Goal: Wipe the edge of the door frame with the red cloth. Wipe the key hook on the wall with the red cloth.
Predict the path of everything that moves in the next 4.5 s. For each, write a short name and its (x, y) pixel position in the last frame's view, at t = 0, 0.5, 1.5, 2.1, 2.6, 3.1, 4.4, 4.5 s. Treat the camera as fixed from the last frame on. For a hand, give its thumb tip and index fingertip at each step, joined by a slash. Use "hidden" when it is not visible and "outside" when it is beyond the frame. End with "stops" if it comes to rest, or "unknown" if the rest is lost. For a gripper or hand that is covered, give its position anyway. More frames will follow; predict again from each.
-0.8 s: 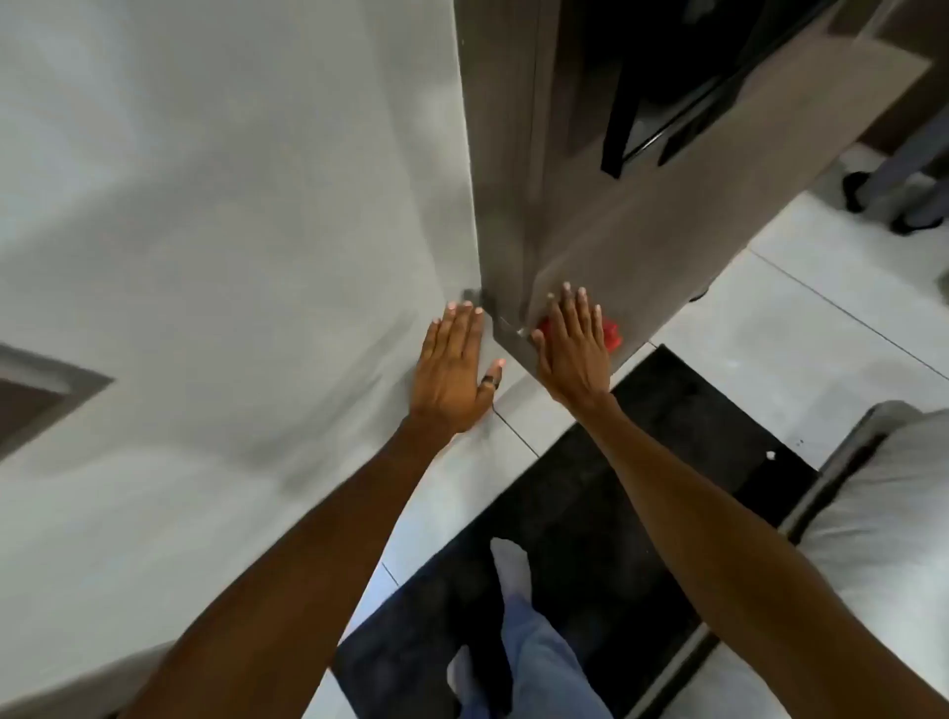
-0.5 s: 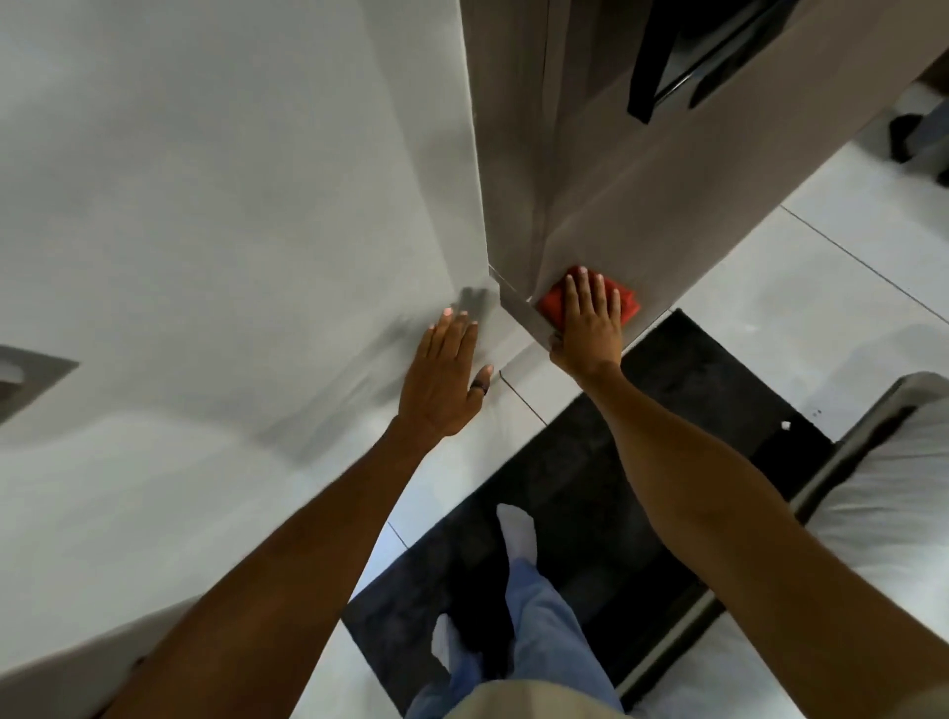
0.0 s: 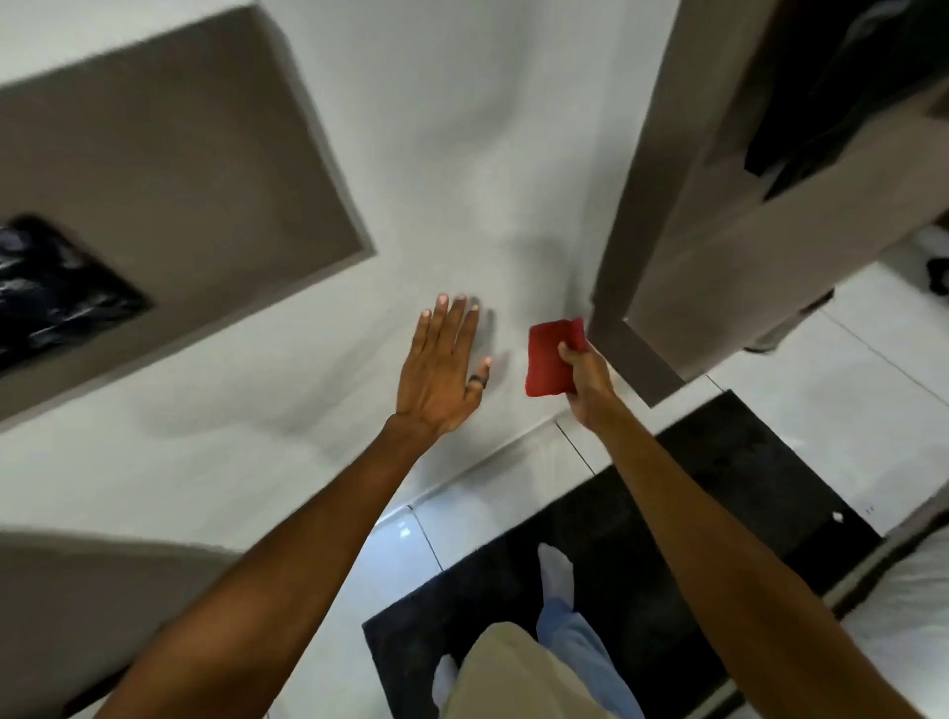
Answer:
red cloth: (555, 357) (3, 245) (6, 282) outside (2, 243) (24, 252) outside outside
left hand: (485, 354)/(468, 301) outside outside outside outside outside outside outside
right hand: (554, 348)/(561, 338) (44, 305)/outside outside outside outside (21, 295)/outside outside outside

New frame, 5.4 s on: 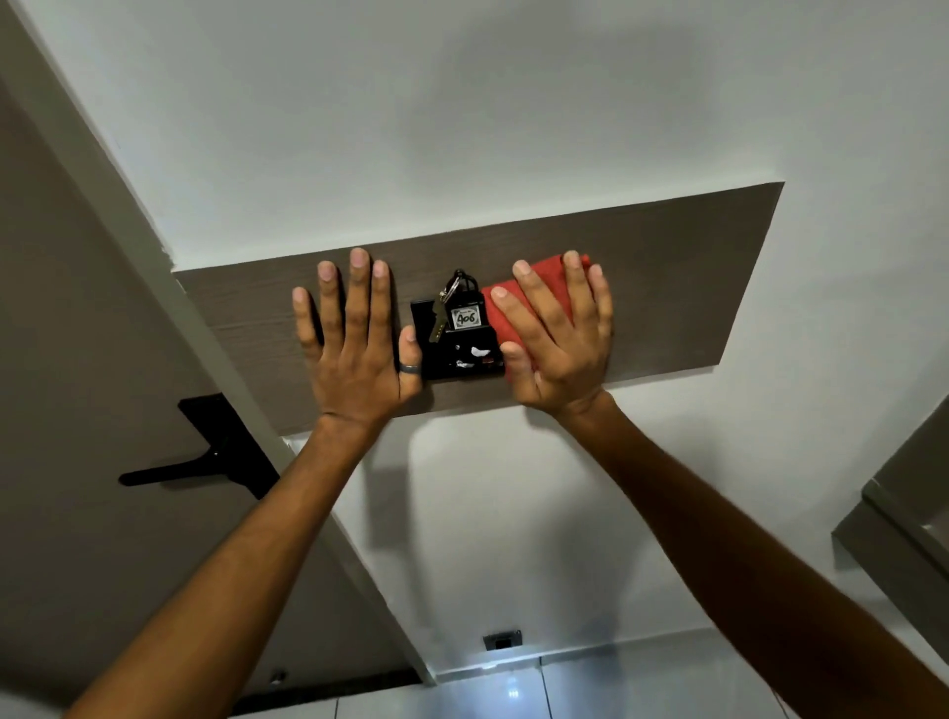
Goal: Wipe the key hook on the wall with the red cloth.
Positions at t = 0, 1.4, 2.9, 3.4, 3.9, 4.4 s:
red cloth: (537, 301) (556, 293) (495, 347) (510, 342) (538, 308) (539, 311)
left hand: (398, 324)/(363, 264) (398, 320)/(363, 261) (393, 321)/(365, 261) (392, 321)/(366, 262) (394, 324)/(363, 264) (394, 335)/(374, 280)
right hand: (505, 331)/(498, 278) (517, 312)/(519, 267) (461, 357)/(471, 310) (475, 347)/(488, 300) (510, 325)/(512, 276) (500, 334)/(506, 285)

